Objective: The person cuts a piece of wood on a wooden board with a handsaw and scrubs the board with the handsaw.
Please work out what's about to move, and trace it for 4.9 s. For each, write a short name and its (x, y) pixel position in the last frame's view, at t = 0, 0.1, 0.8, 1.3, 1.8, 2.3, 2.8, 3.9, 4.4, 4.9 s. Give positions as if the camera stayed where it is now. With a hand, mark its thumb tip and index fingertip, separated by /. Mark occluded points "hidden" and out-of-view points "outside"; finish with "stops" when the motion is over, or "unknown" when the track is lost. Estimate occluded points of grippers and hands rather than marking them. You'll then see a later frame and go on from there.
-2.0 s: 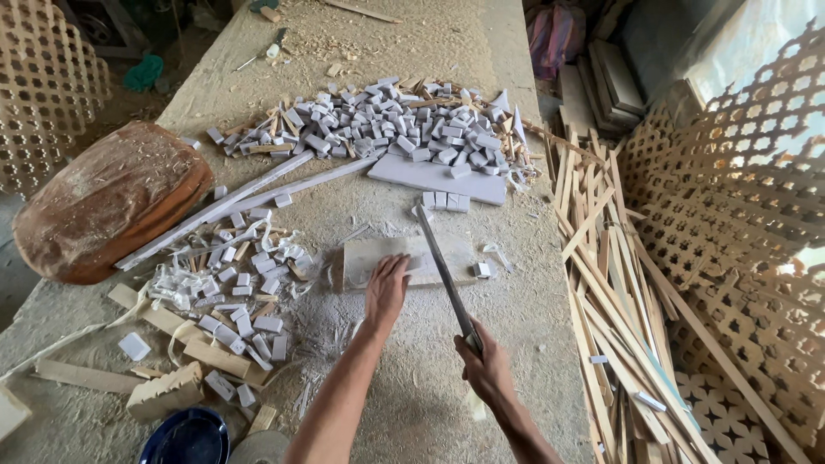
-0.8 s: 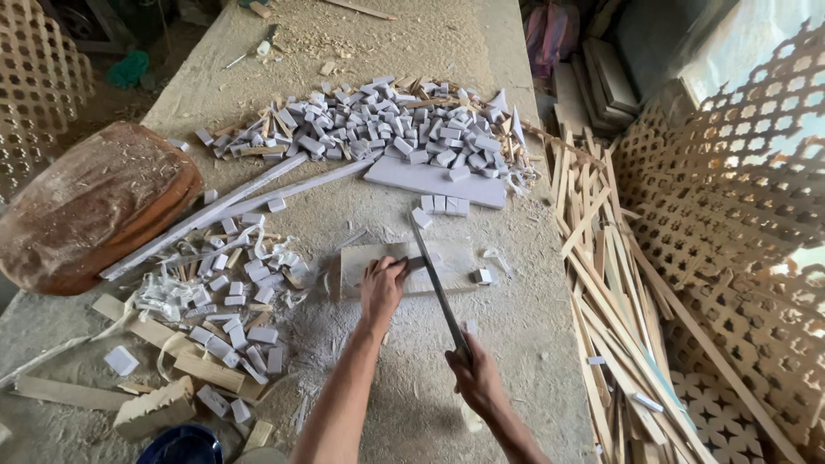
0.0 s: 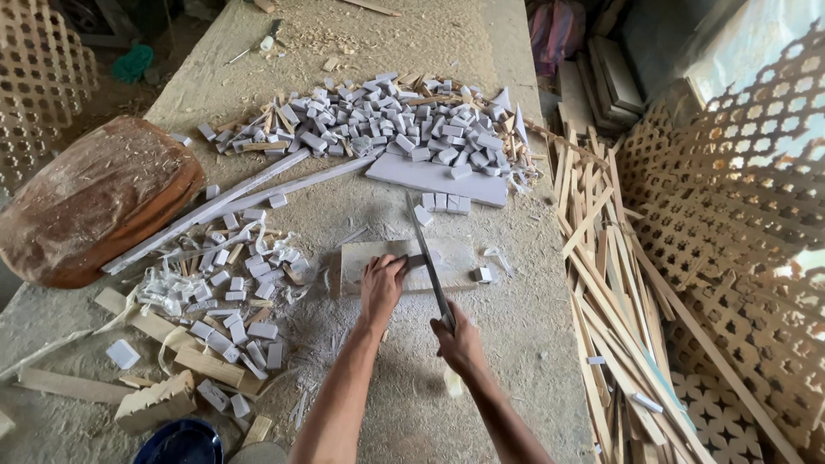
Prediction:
handsaw with dark blade and cream handle: (433, 280) (438, 294) (432, 273) (445, 305) (435, 281) (449, 304) (436, 282) (442, 292) (428, 265) (439, 306)
right hand: (434, 322)/(440, 302) (437, 338)/(443, 317) (430, 310)/(435, 291) (448, 348)/(453, 325) (437, 320)/(442, 300) (451, 343)/(454, 322) (437, 319)/(442, 299) (441, 328)/(449, 302) (425, 305)/(432, 283) (440, 354)/(446, 327)

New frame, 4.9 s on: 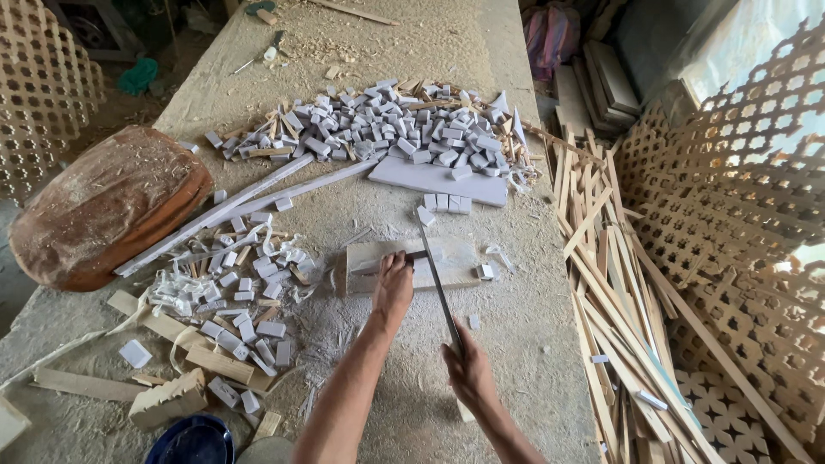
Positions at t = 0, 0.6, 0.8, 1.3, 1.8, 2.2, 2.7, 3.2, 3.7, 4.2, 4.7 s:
handsaw with dark blade and cream handle: (443, 303) (432, 262) (438, 284) (437, 278) (441, 294) (438, 278) (440, 288) (444, 292) (439, 281) (457, 323) (460, 324)
right hand: (446, 349)/(451, 323) (432, 304)/(436, 281) (439, 323)/(447, 299) (440, 316)/(445, 296) (443, 335)/(451, 310) (440, 317)/(447, 295) (442, 326)/(450, 301) (446, 331)/(451, 308) (441, 320)/(448, 298) (465, 368)/(470, 337) (469, 376)/(476, 345)

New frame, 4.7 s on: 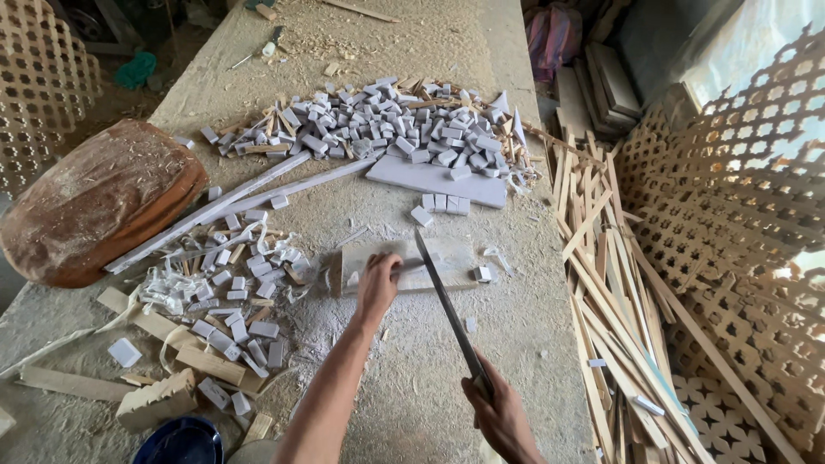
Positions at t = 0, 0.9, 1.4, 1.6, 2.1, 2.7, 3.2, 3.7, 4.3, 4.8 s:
handsaw with dark blade and cream handle: (456, 329) (441, 304) (434, 291) (441, 306) (426, 267) (441, 298) (430, 274) (440, 298) (436, 287) (434, 279)
right hand: (465, 383)/(472, 350) (450, 335)/(450, 316) (437, 320)/(437, 308) (449, 343)/(449, 327) (434, 297)/(433, 291) (451, 332)/(445, 321) (439, 304)/(436, 294) (452, 334)/(450, 319) (442, 317)/(441, 305) (441, 311)/(438, 303)

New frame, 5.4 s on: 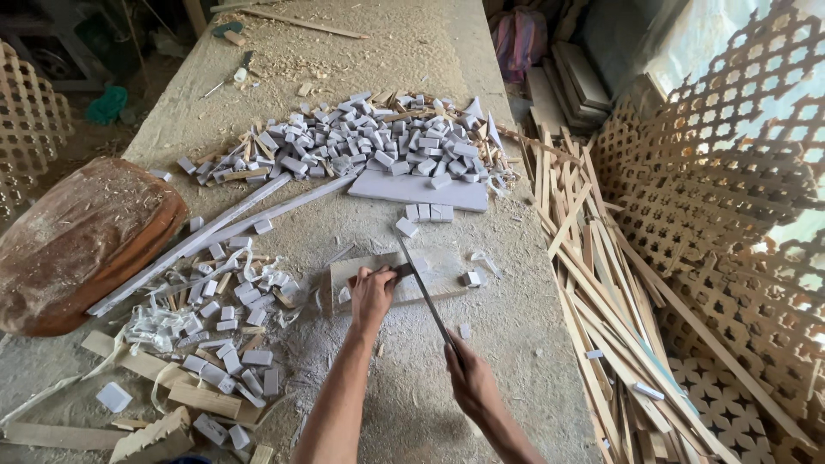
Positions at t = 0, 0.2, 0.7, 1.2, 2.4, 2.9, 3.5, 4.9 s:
handsaw with dark blade and cream handle: (434, 316) (439, 321) (437, 299) (424, 289) (423, 281) (425, 290) (416, 270) (435, 312)
left hand: (399, 282)/(396, 274) (400, 283)/(397, 270) (393, 276)/(400, 266) (406, 291)/(399, 266) (410, 302)/(397, 262) (410, 298)/(399, 269) stops
right hand: (448, 349)/(446, 331) (455, 356)/(454, 335) (456, 338)/(454, 318) (435, 321)/(435, 306) (437, 314)/(432, 310) (440, 330)/(437, 317) (424, 300)/(422, 290) (452, 357)/(454, 333)

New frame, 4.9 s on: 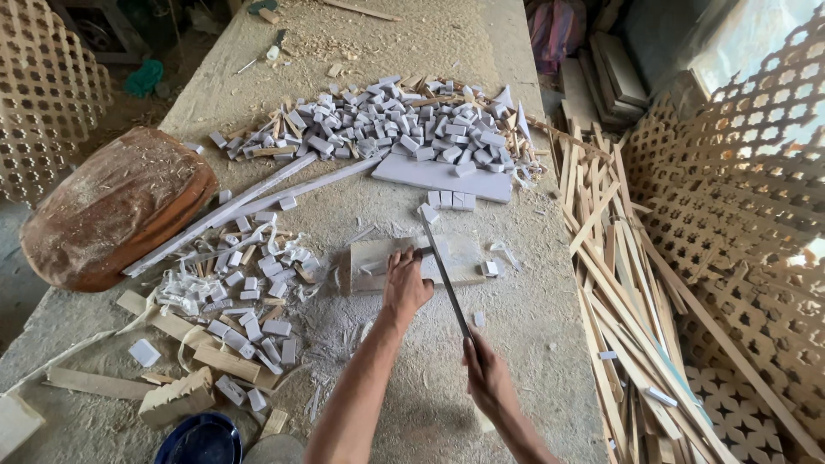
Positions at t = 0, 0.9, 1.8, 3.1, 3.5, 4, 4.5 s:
handsaw with dark blade and cream handle: (452, 299) (460, 310) (463, 314) (456, 297) (444, 273) (459, 300) (444, 275)
left hand: (423, 283)/(418, 245) (427, 286)/(419, 256) (418, 272)/(413, 259) (414, 268)/(410, 255) stops
right hand: (467, 344)/(469, 321) (479, 355)/(476, 333) (483, 362)/(480, 343) (475, 338)/(471, 324) (460, 307)/(456, 296) (478, 336)/(469, 323) (458, 313)/(456, 297)

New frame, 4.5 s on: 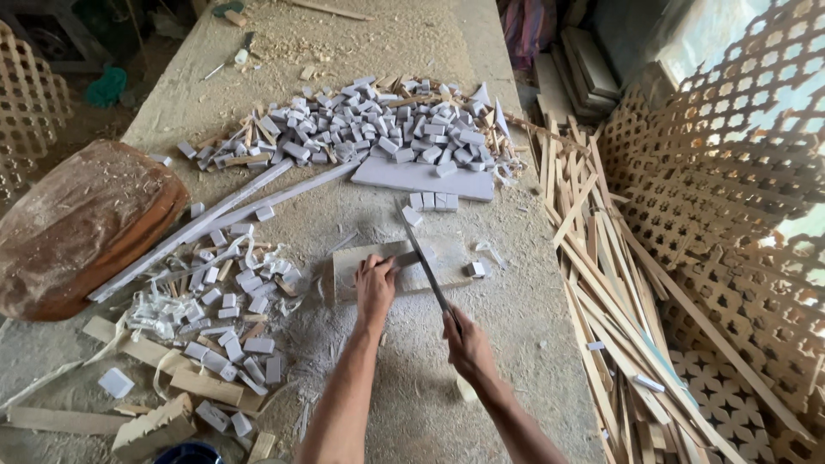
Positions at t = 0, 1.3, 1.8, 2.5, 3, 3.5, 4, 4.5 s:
handsaw with dark blade and cream handle: (431, 280) (431, 284) (450, 300) (442, 312) (441, 311) (443, 307) (442, 310) (406, 315)
short flat lilac wood strip: (396, 262) (393, 265) (390, 266) (301, 331) (311, 334) (328, 340) (316, 346) (292, 375)
left hand: (399, 269)/(393, 259) (389, 273)/(398, 284) (384, 264)/(391, 281) (294, 344)/(298, 318) (304, 344)/(307, 321) (321, 350)/(324, 326) (314, 355)/(305, 335) (289, 373)/(285, 360)
right hand: (447, 318)/(444, 301) (445, 319)/(441, 310) (472, 348)/(467, 333) (440, 357)/(447, 350) (437, 350)/(440, 354) (437, 346)/(439, 354) (439, 348)/(439, 356) (423, 355)/(424, 364)

